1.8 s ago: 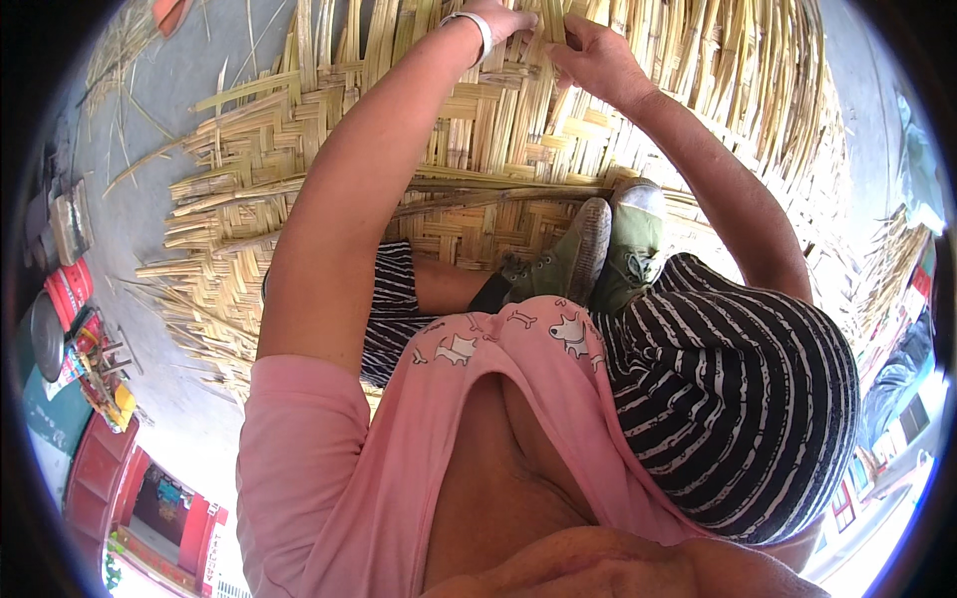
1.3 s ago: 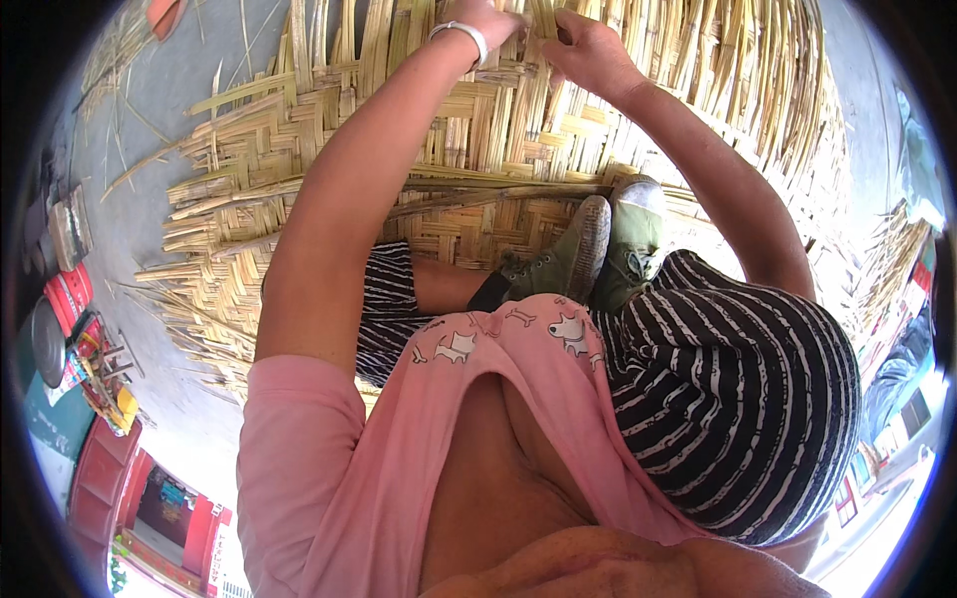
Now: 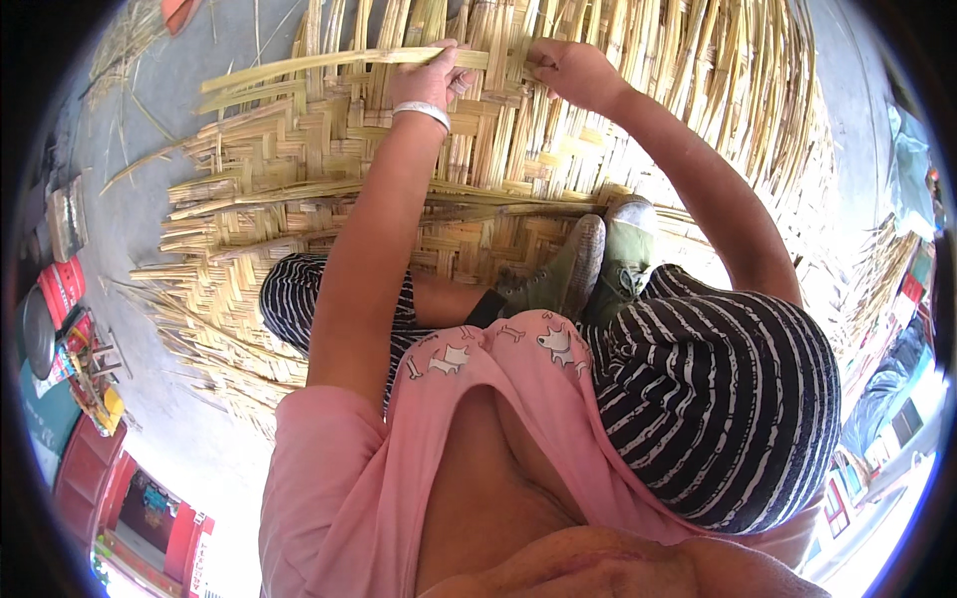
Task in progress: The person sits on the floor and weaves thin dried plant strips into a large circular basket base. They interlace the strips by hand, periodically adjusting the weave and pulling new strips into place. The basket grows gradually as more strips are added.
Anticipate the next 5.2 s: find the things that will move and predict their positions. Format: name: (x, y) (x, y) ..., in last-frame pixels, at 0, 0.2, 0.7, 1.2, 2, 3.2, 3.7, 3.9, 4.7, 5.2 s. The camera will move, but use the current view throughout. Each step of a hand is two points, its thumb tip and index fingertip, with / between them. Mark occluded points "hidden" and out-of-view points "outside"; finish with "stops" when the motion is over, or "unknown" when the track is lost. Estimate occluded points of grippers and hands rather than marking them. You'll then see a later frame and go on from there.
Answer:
bunch of flat dried reed strips: (344, 58) (343, 62) (335, 61) (352, 43) (334, 73) (421, 48) hidden hidden hidden hidden
bunch of flat dried reed strips: hidden hidden hidden hidden hidden hidden hidden hidden (312, 35) (332, 24)
left hand: (455, 48)/(455, 43) (454, 51)/(454, 46) (453, 52)/(454, 45) (446, 45)/(440, 43) (409, 59)/(412, 55) (459, 10)/(445, 5) (459, 11)/outside (454, 10)/(448, 3) (393, 34)/(395, 24) (377, 8)/(381, 10)
right hand: (532, 70)/(534, 62) (544, 70)/(547, 61) (544, 92)/(559, 89) (556, 94)/(541, 65) (541, 89)/(529, 79) (472, 57)/(483, 56) (476, 54)/(485, 59) (473, 52)/(479, 53) (456, 55)/(465, 38) (453, 56)/(459, 46)

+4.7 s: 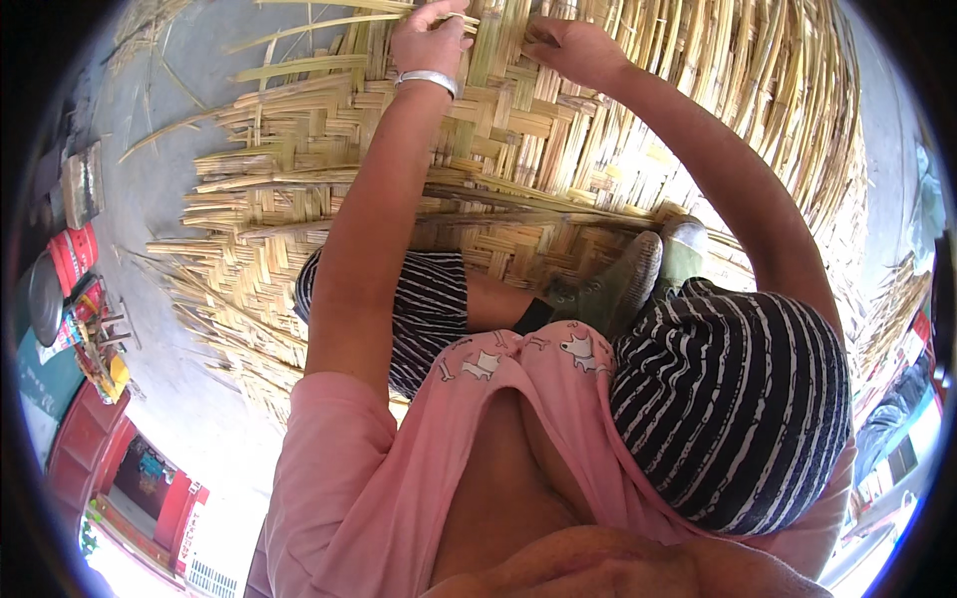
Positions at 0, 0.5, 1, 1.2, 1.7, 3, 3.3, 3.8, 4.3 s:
bunch of flat dried reed strips: (366, 9) outside (357, 19) (364, 11) (346, 31) (356, 49) (352, 40) (353, 50) (397, 27)
left hand: (456, 18)/(458, 8) outside (460, 26)/(464, 20) (459, 32)/(459, 24) (443, 38)/(438, 30) (396, 48)/(396, 49) (405, 46)/(401, 52) (361, 52)/(364, 47) (379, 30)/(389, 19)
right hand: (523, 49)/(532, 32) (521, 50)/(525, 40) (528, 51)/(536, 39) (530, 47)/(535, 34) (502, 36)/(523, 42) (548, 62)/(544, 50) (565, 54)/(558, 49) (490, 46)/(486, 35) (453, 50)/(465, 45)

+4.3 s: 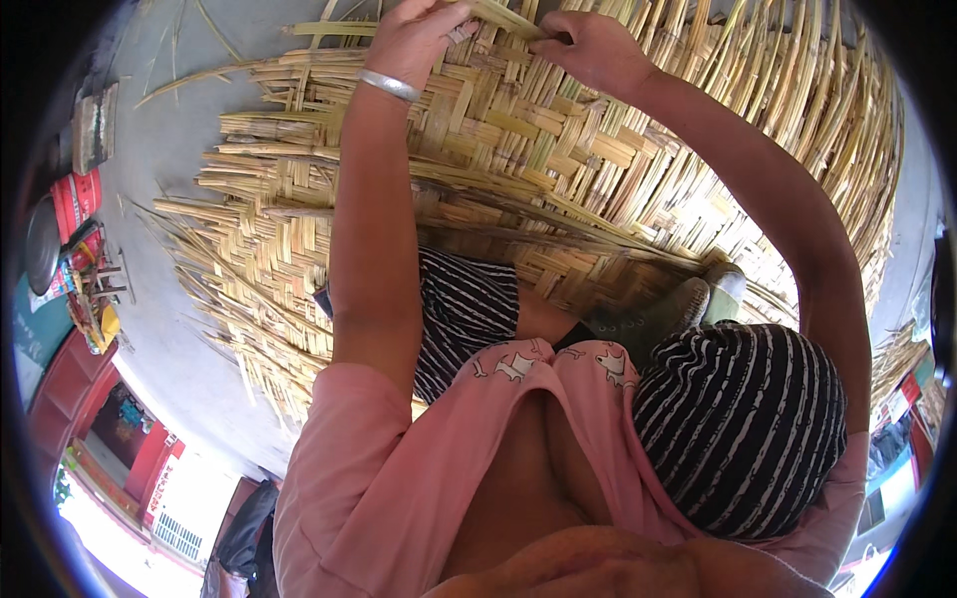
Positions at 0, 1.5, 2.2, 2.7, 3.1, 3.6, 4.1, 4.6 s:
bunch of flat dried reed strips: (486, 10) (530, 10) hidden hidden hidden hidden hidden hidden
bunch of flat dried reed strips: hidden hidden outside outside outside (389, 4) hidden hidden
left hand: (467, 9)/outside (513, 26)/(514, 16) (523, 11)/(520, 7) (517, 16)/(515, 18) (520, 5)/outside (469, 18)/outside outside (480, 15)/(455, 8)
right hand: (541, 50)/(552, 46) (552, 45)/(555, 43) (554, 39)/(558, 48) (529, 45)/(543, 49) (543, 46)/(539, 41) (539, 44)/(537, 32) (536, 41)/(536, 43) (544, 47)/(538, 40)

